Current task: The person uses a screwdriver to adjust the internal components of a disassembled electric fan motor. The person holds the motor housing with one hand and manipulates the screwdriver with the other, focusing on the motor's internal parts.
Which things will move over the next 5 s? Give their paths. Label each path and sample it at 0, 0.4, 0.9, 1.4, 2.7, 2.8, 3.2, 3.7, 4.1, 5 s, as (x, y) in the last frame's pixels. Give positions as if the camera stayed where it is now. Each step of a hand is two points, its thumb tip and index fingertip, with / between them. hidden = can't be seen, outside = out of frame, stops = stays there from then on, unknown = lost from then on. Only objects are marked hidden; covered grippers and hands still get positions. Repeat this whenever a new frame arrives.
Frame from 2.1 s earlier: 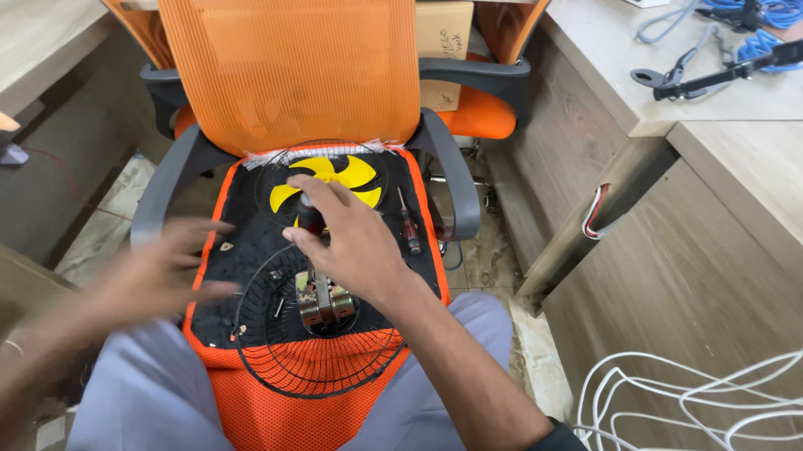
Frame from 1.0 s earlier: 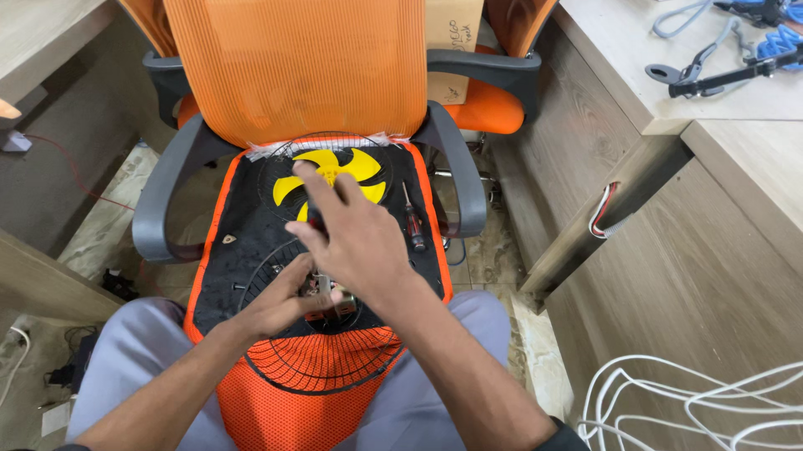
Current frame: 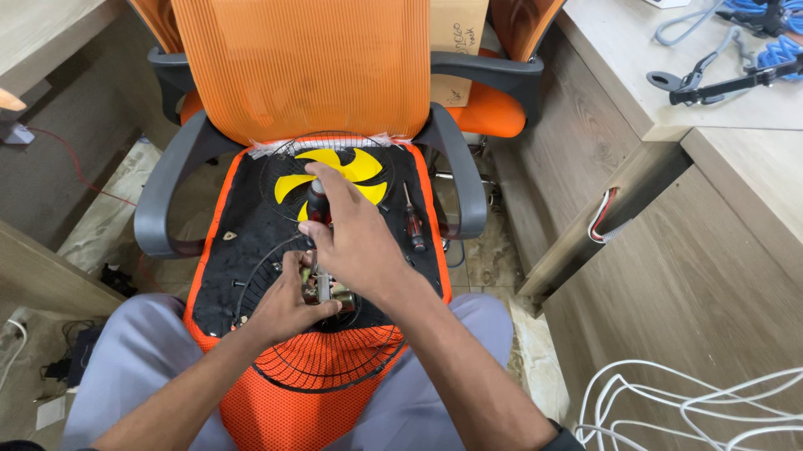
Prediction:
large red and black screwdriver: (319, 219) (313, 220) (317, 220) (321, 215) (333, 220) (330, 215) (329, 217) (320, 219) (331, 211) (295, 240)
left hand: (339, 307)/(309, 260) (337, 306)/(308, 260) (338, 307)/(313, 260) (342, 306)/(310, 256) (344, 307)/(324, 268) (343, 308)/(326, 267) (343, 311)/(328, 256) (343, 313)/(335, 265) (342, 312)/(328, 254) (334, 311)/(337, 255)
right hand: (299, 227)/(310, 166) (292, 234)/(306, 168) (294, 233)/(303, 164) (306, 228)/(310, 163) (310, 222)/(326, 170) (314, 224)/(325, 166) (309, 223)/(323, 169) (301, 223)/(315, 166) (329, 223)/(330, 155) (277, 243)/(288, 200)

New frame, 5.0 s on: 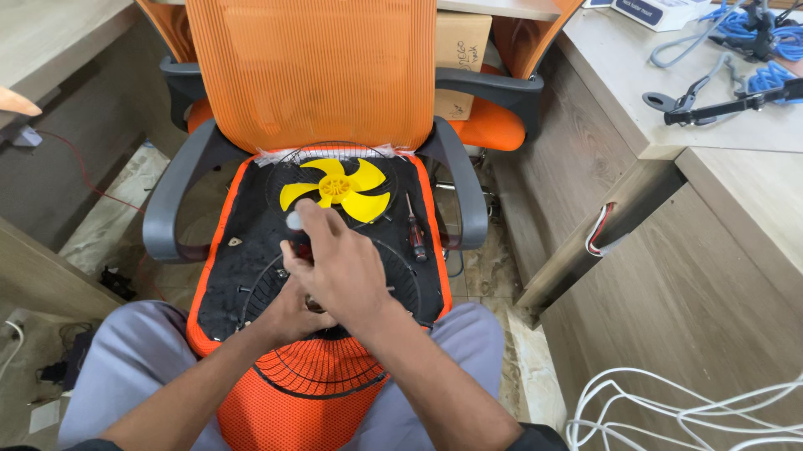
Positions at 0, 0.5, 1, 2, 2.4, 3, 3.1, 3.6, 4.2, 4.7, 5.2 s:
large red and black screwdriver: (301, 247) (303, 238) (329, 233) (327, 231) (322, 226) (329, 223) (333, 224) (322, 225) (320, 220) (331, 220) (312, 263)
metal fan motor: (317, 301) (320, 298) (331, 294) (331, 294) (330, 293) (330, 292) (330, 290) (329, 287) (322, 292) (321, 298) (319, 302)
left hand: (335, 318)/(339, 263) (342, 321)/(331, 259) (342, 322)/(337, 268) (337, 325)/(339, 273) (336, 324)/(334, 273) (341, 323)/(325, 268) (344, 322)/(320, 265) (357, 307)/(307, 258) (336, 317)/(326, 252) (328, 325)/(335, 263) (317, 330)/(325, 273)
right hand: (283, 250)/(295, 208) (283, 241)/(304, 215) (305, 228)/(330, 209) (302, 229)/(331, 211) (296, 234)/(312, 196) (305, 233)/(329, 186) (308, 232)/(329, 178) (296, 242)/(310, 189) (303, 233)/(300, 168) (306, 230)/(320, 171) (303, 246)/(309, 220)

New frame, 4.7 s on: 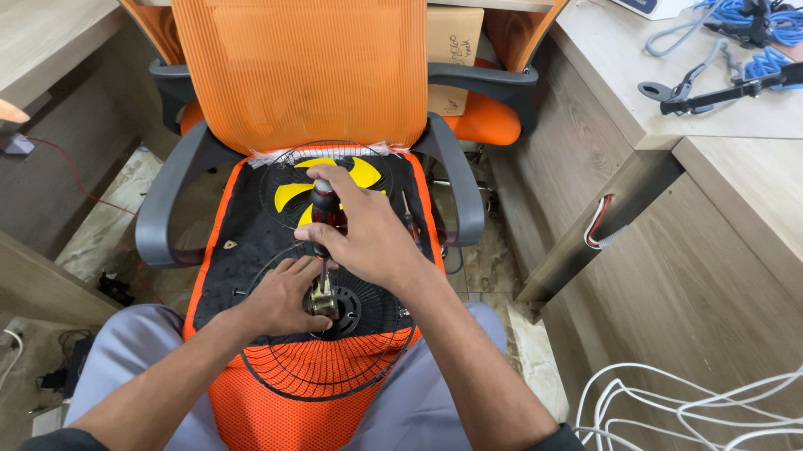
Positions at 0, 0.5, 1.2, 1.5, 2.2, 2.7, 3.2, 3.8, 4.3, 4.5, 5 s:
large red and black screwdriver: (325, 220) (307, 264) (348, 222) (350, 228) (340, 223) (339, 222) (347, 227) (357, 210) (363, 211) (374, 216) (389, 235)
metal fan motor: (319, 298) (318, 302) (317, 296) (316, 297) (314, 304) (319, 315) (330, 302) (328, 294) (325, 295) (326, 295) (329, 305)
left hand: (326, 325)/(333, 263) (316, 331)/(323, 273) (320, 334)/(329, 264) (316, 336)/(327, 266) (319, 341)/(323, 278) (328, 349)/(327, 276) (331, 335)/(336, 271) (338, 328)/(324, 266) (330, 309)/(313, 272) (331, 306)/(314, 268) (345, 317)/(316, 279)
right hand: (300, 231)/(312, 171) (297, 247)/(303, 221) (344, 195)/(353, 161) (347, 200)/(356, 161) (341, 193)/(349, 153) (336, 194)/(345, 143) (347, 196)/(350, 159) (363, 179)/(374, 144) (379, 178)/(390, 158) (397, 182)/(405, 168) (427, 200)/(429, 193)

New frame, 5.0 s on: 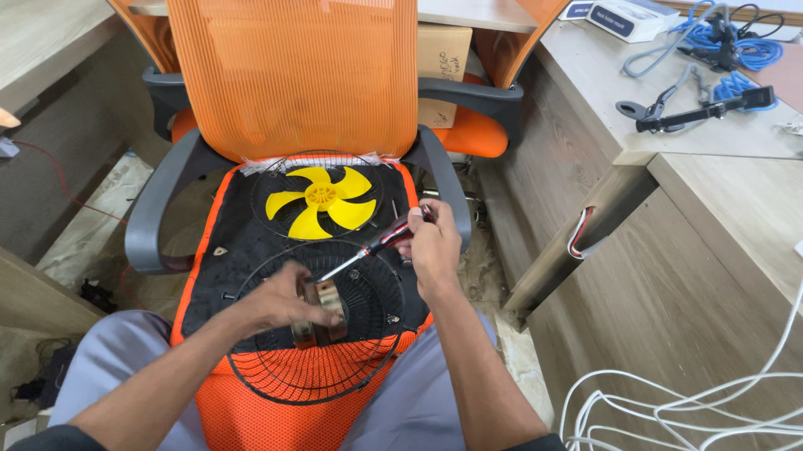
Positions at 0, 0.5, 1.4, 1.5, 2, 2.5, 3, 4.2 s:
large red and black screwdriver: (379, 243) (383, 246) (369, 225) (375, 222) (380, 241) (376, 251) (374, 255) (365, 260)
metal fan motor: (319, 312) (316, 304) (307, 296) (307, 302) (308, 296) (308, 300) (292, 303) (296, 303)
left hand: (334, 324)/(306, 286) (317, 339)/(313, 283) (315, 314)/(279, 274) (315, 300)/(270, 268) (319, 282)/(297, 261) (313, 288)/(301, 275) (289, 280)/(284, 282) (287, 270)/(293, 274)
right hand: (416, 209)/(418, 203) (427, 212)/(426, 207) (415, 195)/(421, 190) (411, 192)/(420, 184) (428, 215)/(429, 216) (422, 227)/(423, 227) (418, 231)/(420, 231) (412, 237)/(410, 245)

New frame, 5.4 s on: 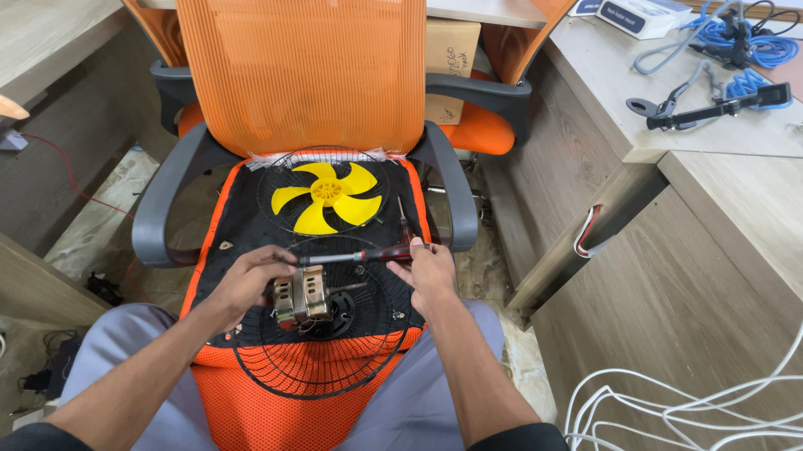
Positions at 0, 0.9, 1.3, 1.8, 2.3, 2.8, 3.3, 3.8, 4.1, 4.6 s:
large red and black screwdriver: (366, 256) (373, 257) (361, 248) (364, 248) (365, 250) (366, 246) (361, 247) stops
left hand: (292, 269)/(298, 268) (311, 265)/(309, 265) (320, 306)/(299, 269) (328, 312)/(303, 253) (312, 302)/(296, 271) (308, 310)/(293, 266) (302, 298)/(285, 264) stops
right hand: (418, 237)/(414, 243) (416, 235)/(415, 236) (394, 226)/(398, 225) (383, 238)/(398, 218) (404, 213)/(401, 227) (393, 219)/(400, 220) (378, 234)/(391, 222) (378, 231)/(389, 216) (380, 221)/(383, 225) (395, 213)/(385, 225)

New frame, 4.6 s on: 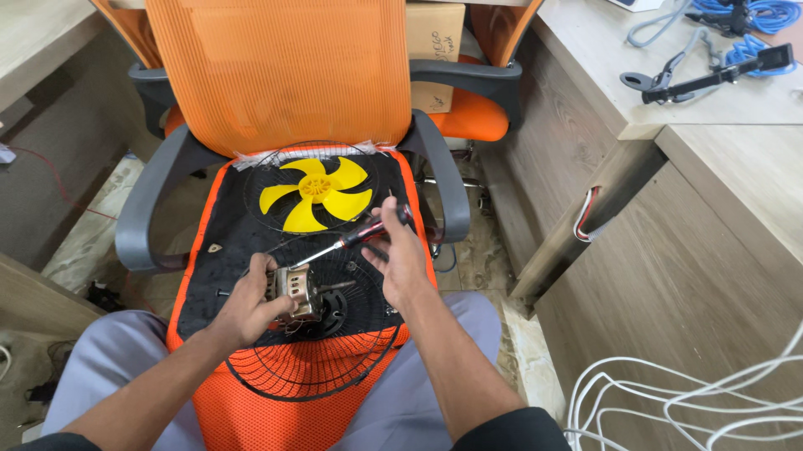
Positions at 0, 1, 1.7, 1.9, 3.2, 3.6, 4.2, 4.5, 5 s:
right hand: (385, 205)/(377, 218) (382, 207)/(375, 213) (387, 207)/(390, 217) (388, 211)/(389, 212) stops

